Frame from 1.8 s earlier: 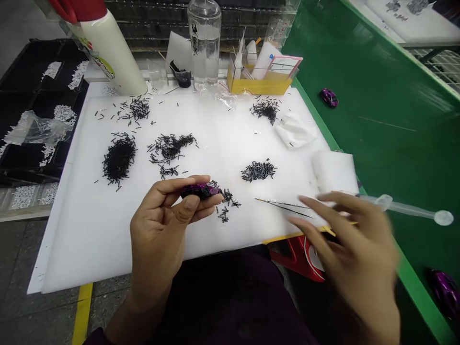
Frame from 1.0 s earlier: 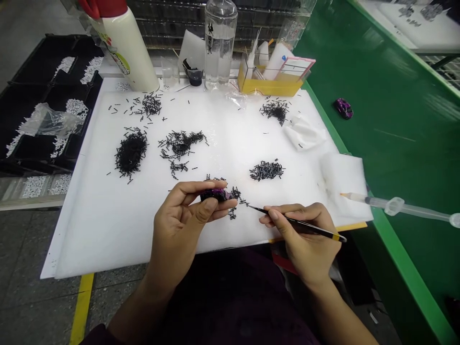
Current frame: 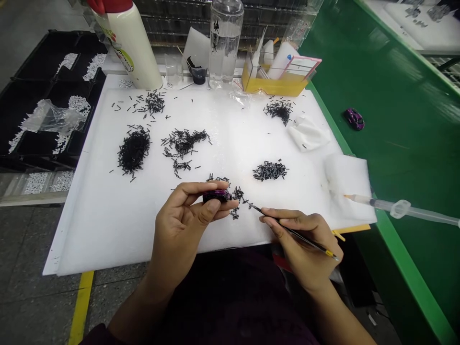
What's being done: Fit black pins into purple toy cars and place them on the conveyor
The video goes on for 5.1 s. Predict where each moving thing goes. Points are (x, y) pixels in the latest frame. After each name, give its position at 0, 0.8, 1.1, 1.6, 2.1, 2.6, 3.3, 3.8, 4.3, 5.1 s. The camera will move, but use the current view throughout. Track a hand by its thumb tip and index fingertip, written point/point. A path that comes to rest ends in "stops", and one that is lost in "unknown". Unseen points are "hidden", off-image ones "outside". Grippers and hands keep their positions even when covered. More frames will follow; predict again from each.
purple toy car: (216, 196) (262, 227) (263, 227) (265, 229) (261, 216) (259, 214) (258, 213) (259, 213) (264, 221) (265, 201)
black tweezers with yellow end: (296, 234) (325, 225) (326, 225) (327, 223) (293, 258) (294, 270) (293, 276) (312, 274) (348, 210) (336, 215)
left hand: (223, 193)/(218, 190) (270, 239)/(273, 220) (268, 235)/(275, 221) (273, 231)/(277, 225) (269, 208)/(267, 212) (266, 205)/(264, 210) (265, 206)/(264, 210) (264, 205)/(264, 209) (277, 218)/(270, 217) (287, 221)/(272, 196)
right hand: (265, 222)/(281, 227) (303, 209)/(322, 221) (306, 208)/(326, 221) (307, 206)/(327, 221) (281, 272)/(299, 275) (286, 265)/(289, 266) (270, 256)/(277, 253) (285, 259)/(305, 271) (302, 200)/(318, 199) (312, 208)/(324, 214)

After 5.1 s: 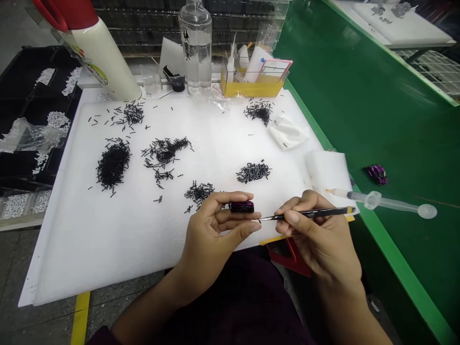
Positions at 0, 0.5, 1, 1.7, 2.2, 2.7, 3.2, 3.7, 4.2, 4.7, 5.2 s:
purple toy car: (241, 206) (239, 203) (244, 209) (248, 217) (248, 220) (251, 219) (252, 213) (268, 239) (282, 249) (456, 221) (454, 241)
purple toy car: (376, 173) (376, 173) (376, 173) (376, 173) (376, 173) (376, 173) (376, 173) (376, 173) (376, 173) (317, 194) (277, 208)
black tweezers with yellow end: (308, 214) (305, 244) (301, 278) (298, 278) (297, 283) (299, 268) (302, 254) (335, 297) (320, 240) (430, 230) (364, 217)
left hand: (263, 224)/(247, 200) (255, 206)/(235, 198) (261, 219)/(247, 205) (258, 217)/(257, 212) (256, 213)/(255, 215) (260, 211)/(262, 213) (262, 214)/(263, 206) (272, 229)/(275, 223) (283, 240)/(291, 237) (303, 260)/(307, 254) (316, 283)/(311, 232)

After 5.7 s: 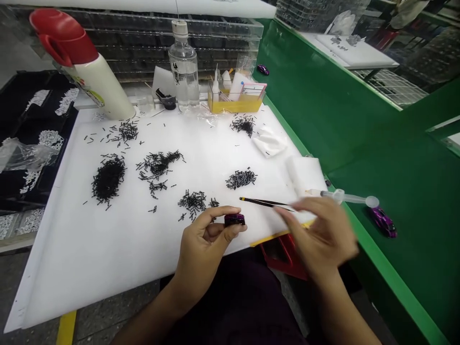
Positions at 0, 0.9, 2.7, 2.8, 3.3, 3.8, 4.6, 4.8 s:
purple toy car: (234, 220) (242, 217) (165, 202) (166, 203) (174, 208) (181, 209) (211, 205) (215, 205)
black tweezers with yellow end: (267, 203) (264, 204) (264, 204) (262, 203) (265, 227) (266, 223) (263, 262) (265, 271)
clear plastic glue syringe: (342, 196) (365, 283) (340, 196) stops
left hand: (244, 219)/(237, 212) (253, 223)/(246, 214) (167, 196)/(159, 197) (170, 198)/(162, 199) (182, 201)/(175, 203) (193, 204)/(186, 205) (231, 209)/(209, 201) (232, 209)/(210, 202)
right hand: (280, 204)/(292, 200) (363, 290)/(332, 287) (281, 210)/(277, 196) (273, 208)/(269, 202) (240, 223)/(252, 221) (243, 221)/(256, 221) (263, 257)/(251, 257) (256, 260)/(239, 274)

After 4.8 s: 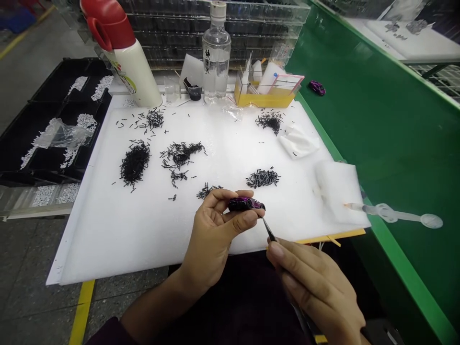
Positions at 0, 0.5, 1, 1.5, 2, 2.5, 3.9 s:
purple toy car: (246, 204) (251, 208) (255, 214) (254, 213) (255, 212) (255, 212) (254, 204)
black tweezers with yellow end: (291, 283) (306, 280) (299, 274) (294, 270) (304, 271) (316, 265) (318, 278)
left hand: (260, 210)/(235, 199) (265, 212)/(244, 199) (267, 216)/(259, 207) (260, 208)/(260, 208) (261, 207)/(260, 208) (260, 206)/(258, 207) (274, 212)/(256, 201)
right hand: (279, 268)/(262, 280) (285, 258)/(287, 268) (282, 256)/(285, 248) (279, 256)/(274, 252) (276, 247)/(281, 253) (291, 245)/(306, 250) (284, 250)/(295, 243)

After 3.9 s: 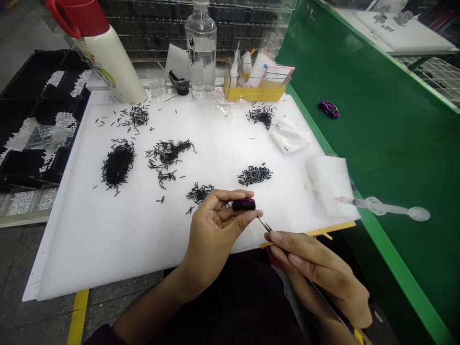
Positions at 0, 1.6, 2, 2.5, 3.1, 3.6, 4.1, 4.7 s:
purple toy car: (244, 204) (251, 221) (250, 217) (255, 219) (260, 226) (260, 243) (265, 248) (435, 248)
black tweezers with yellow end: (309, 279) (338, 277) (287, 285) (310, 297) hidden hidden hidden outside
left hand: (264, 211)/(246, 200) (260, 214)/(254, 217) (260, 215)/(260, 215) (264, 218)/(266, 212) (261, 225)/(268, 217) (268, 234)/(273, 232) (271, 237)/(272, 234) (269, 227)/(289, 228)
right hand: (276, 250)/(284, 244) (280, 239)/(276, 236) (261, 227)/(259, 224) (270, 228)/(270, 219) (268, 223)/(278, 217) (272, 244)/(274, 230) (273, 249)/(286, 228) (405, 246)/(403, 240)

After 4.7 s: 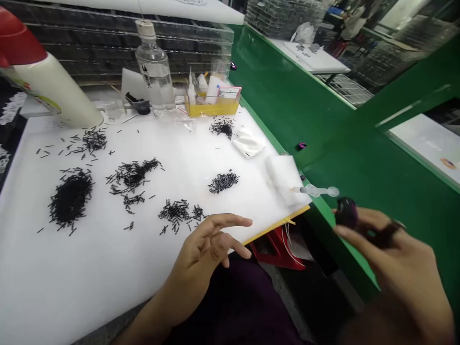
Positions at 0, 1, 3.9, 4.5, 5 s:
purple toy car: (347, 214) (368, 205) hidden hidden hidden
purple toy car: (301, 146) (297, 263) (159, 215) (169, 218) (205, 236)
black tweezers with yellow end: (388, 230) (355, 279) (218, 206) (225, 226) (230, 230)
left hand: (232, 227)/(248, 225) (271, 259)/(258, 222) (142, 213)/(145, 209) (157, 213)/(158, 212) (214, 242)/(215, 229)
right hand: (335, 217)/(335, 212) (325, 295)/(289, 263) unknown

